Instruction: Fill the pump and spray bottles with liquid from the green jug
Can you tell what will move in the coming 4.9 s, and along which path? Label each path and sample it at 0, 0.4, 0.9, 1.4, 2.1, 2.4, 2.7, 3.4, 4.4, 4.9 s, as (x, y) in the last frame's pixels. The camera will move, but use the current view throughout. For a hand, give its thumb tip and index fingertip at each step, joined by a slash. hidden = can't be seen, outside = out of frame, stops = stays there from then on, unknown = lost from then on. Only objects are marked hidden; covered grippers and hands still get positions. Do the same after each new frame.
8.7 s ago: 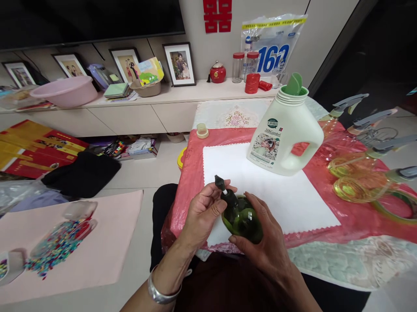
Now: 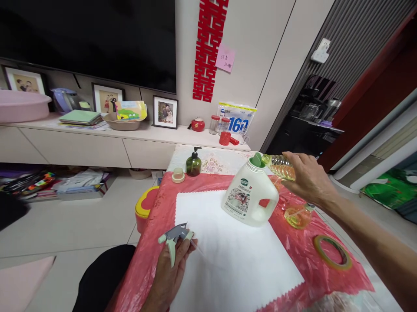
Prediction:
ribbed yellow spray bottle: (281, 166) (282, 165) (281, 164) (280, 163) (280, 163) (280, 162) (280, 162) (279, 161) (278, 157) (277, 153)
right hand: (286, 177)/(283, 155) (289, 174)/(282, 152) (293, 173)/(282, 151) (292, 170)/(279, 149) (293, 168)/(278, 149) (292, 167)/(278, 150) (294, 166)/(277, 149) (296, 166)/(276, 148) (294, 155)/(274, 146) (293, 149)/(274, 144)

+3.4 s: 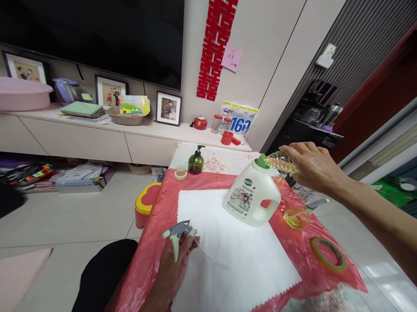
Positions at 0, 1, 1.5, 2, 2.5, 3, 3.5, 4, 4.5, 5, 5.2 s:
ribbed yellow spray bottle: (283, 162) (282, 158) (282, 154) (291, 162) (258, 255) (236, 262) (236, 268) (228, 276) (219, 288) (220, 304) (214, 306)
grey and pale green trigger spray head: (179, 231) (179, 230) (178, 230) (177, 229) (167, 229) (153, 239) (127, 246) (150, 249) (178, 257) (181, 262) (189, 251)
left hand: (193, 235)/(190, 228) (192, 235)/(189, 229) (192, 234)/(189, 228) (191, 235)/(187, 227) (185, 230)/(181, 226) (180, 240)/(172, 235) (163, 242)/(154, 233) (182, 251)/(171, 239) (200, 269)/(195, 252) (202, 279)/(200, 255) (199, 275)/(200, 256)
right hand: (299, 167)/(280, 150) (298, 157)/(278, 148) (297, 151)/(279, 145) (302, 167)/(292, 149) (258, 265)/(257, 234) (244, 273)/(239, 241) (239, 279)/(238, 245) (234, 286)/(231, 252) (216, 306)/(222, 255) outside/(214, 266) outside/(211, 268)

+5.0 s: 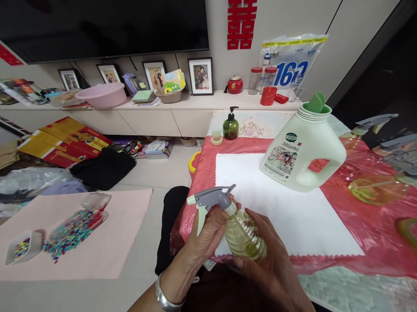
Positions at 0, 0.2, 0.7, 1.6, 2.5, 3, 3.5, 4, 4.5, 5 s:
ribbed yellow spray bottle: (246, 236) (241, 235) (241, 233) (242, 232) (242, 234) (233, 231) (219, 202) (233, 162) (241, 140) (245, 126)
grey and pale green trigger spray head: (211, 198) (218, 192) (223, 191) (231, 189) (230, 209) (234, 198) (239, 190) (247, 144) (250, 121) (253, 108)
left hand: (227, 212)/(229, 198) (226, 209)/(230, 199) (234, 209)/(233, 198) (230, 209)/(229, 197) (232, 214)/(230, 202) (230, 214)/(234, 198) (226, 204)/(222, 181) (230, 208)/(232, 190) (236, 211)/(234, 196) (228, 207)/(232, 195)
right hand: (237, 253)/(243, 210) (236, 257)/(240, 211) (234, 247)/(244, 210) (235, 244)/(248, 210) (236, 250)/(244, 211) (237, 252)/(246, 208) (242, 187)/(244, 181) unknown

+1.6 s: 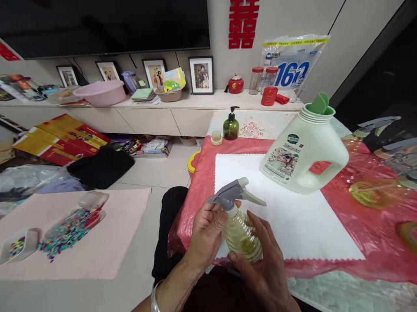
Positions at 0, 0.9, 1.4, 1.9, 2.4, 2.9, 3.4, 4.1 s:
ribbed yellow spray bottle: (242, 236) (241, 239) (233, 235) (224, 206) (236, 166) (244, 143) (248, 128) (251, 126)
grey and pale green trigger spray head: (231, 192) (230, 214) (236, 203) (244, 195) (250, 148) (253, 124) (255, 109) (255, 108)
left hand: (230, 212)/(229, 199) (232, 218)/(230, 204) (230, 218)/(234, 201) (225, 207)/(222, 183) (230, 210)/(231, 192) (235, 212)/(234, 197) (227, 208)/(232, 196) (226, 205)/(227, 194)
right hand: (234, 248)/(248, 213) (236, 254)/(244, 214) (237, 256)/(246, 210) (244, 190)/(245, 184) unknown

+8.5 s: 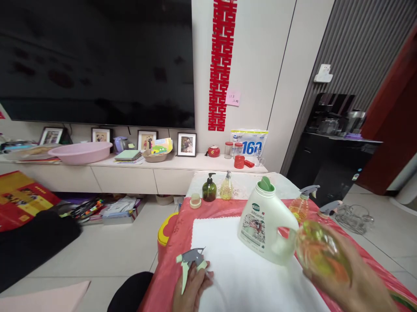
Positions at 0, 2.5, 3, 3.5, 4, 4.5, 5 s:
smooth yellow spray bottle: (323, 253) (291, 185) (290, 183) (289, 181) (288, 176) (286, 173) (284, 169)
right hand: (309, 257)/(316, 226) (305, 193)/(283, 172) (305, 186)/(281, 170) (309, 185)/(283, 168) (307, 177)/(281, 166) (303, 171)/(280, 166) (289, 170)/(276, 167)

